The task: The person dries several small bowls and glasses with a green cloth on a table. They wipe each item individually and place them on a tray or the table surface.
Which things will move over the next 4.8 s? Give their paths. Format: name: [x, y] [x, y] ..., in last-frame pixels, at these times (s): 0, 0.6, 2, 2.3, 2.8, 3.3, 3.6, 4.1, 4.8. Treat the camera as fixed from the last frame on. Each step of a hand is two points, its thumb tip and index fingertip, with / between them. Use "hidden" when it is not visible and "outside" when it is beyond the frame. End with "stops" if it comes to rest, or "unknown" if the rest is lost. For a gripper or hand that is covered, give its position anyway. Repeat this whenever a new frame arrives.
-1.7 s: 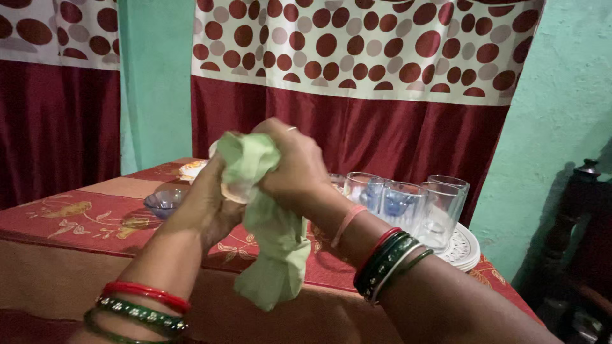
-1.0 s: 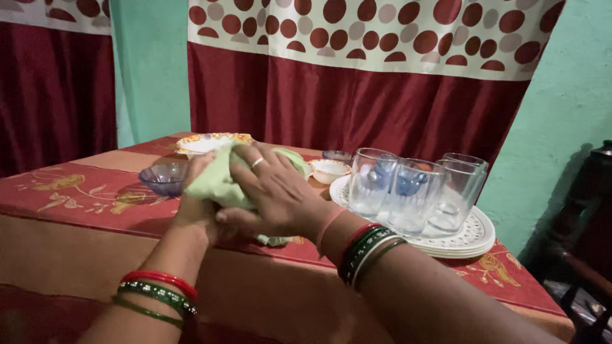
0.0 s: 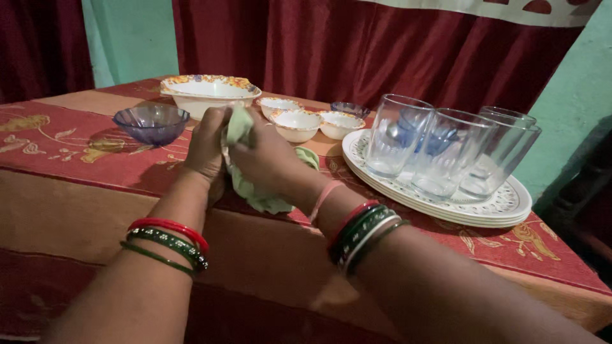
green cloth: [253, 177] [273, 174] [285, 187] [285, 181] [285, 176] [286, 177] [285, 178] [282, 179] [272, 156]
small white bowl with floral rim: [227, 151] [233, 142] [240, 122] [223, 121] [191, 113] [241, 123] [238, 118] [206, 110] [236, 100]
dark blue glass bowl: [151, 124] [151, 124] [151, 124] [151, 124] [130, 111] [143, 110] stops
left hand: [221, 104]/[245, 107] [217, 113]/[235, 114] [260, 147]/[254, 144] [257, 146]/[242, 143] [215, 135]/[215, 130] [244, 122]/[222, 129] [253, 144]/[245, 126] [250, 134]/[248, 116] [391, 149]/[393, 99]
right hand: [232, 145]/[232, 115] [256, 161]/[247, 146] [268, 161]/[286, 126] [275, 154]/[282, 131] [287, 152]/[288, 138] [286, 156]/[284, 150] [277, 160]/[286, 149] [277, 158]/[285, 146] [278, 149]/[287, 139]

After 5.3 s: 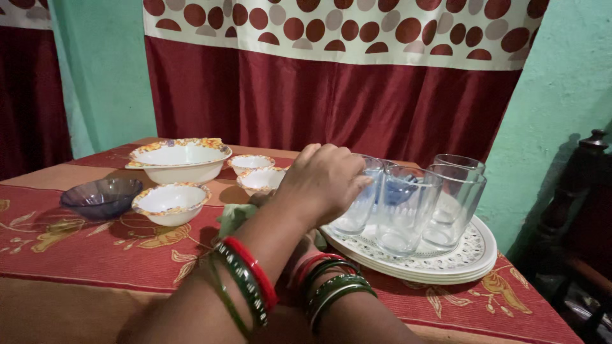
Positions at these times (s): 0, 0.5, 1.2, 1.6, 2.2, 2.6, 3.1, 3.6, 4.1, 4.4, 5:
green cloth: [234, 220] [242, 217] [259, 244] [257, 206] [259, 189] [215, 205] [214, 187] [203, 182] [279, 205] [221, 202] [231, 187]
clear drinking glass: [358, 198] [354, 194] [218, 194] [208, 209] [238, 231] [220, 249] [238, 240] [230, 235] [232, 247] [229, 245] [226, 235]
left hand: [367, 182]/[358, 171] [383, 187]/[365, 183] [191, 128]/[194, 157] [174, 150]/[177, 177] [215, 167]/[219, 187] [202, 166]/[227, 186] [219, 190]/[213, 184] [195, 169]/[215, 181] [209, 180]/[226, 187] [205, 182]/[212, 189] [206, 174]/[210, 186]
right hand: [245, 215]/[259, 199] [241, 216]/[258, 198] [256, 213]/[273, 198] [271, 184]/[276, 162] [270, 181]/[272, 166] [212, 227]/[209, 197] [224, 192]/[213, 168] [199, 187]/[212, 166] [196, 206]/[204, 196] [208, 197]/[213, 188] [215, 175]/[225, 168]

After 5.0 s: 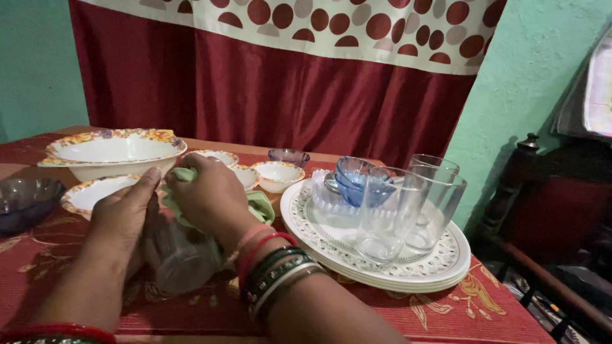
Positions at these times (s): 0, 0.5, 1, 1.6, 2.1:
green cloth: [186, 191] [222, 238] [237, 220] [223, 231] [229, 241]
clear drinking glass: [179, 247] [188, 258] [192, 227] [174, 200] [171, 202]
left hand: [152, 174]/[157, 188] [188, 189]/[166, 202] [164, 179]/[190, 200] [141, 179]/[186, 171] [134, 181]/[174, 178]
right hand: [165, 178]/[177, 168] [209, 202]/[215, 194] [258, 168]/[254, 168] [229, 170]/[225, 162] [235, 187]/[242, 173]

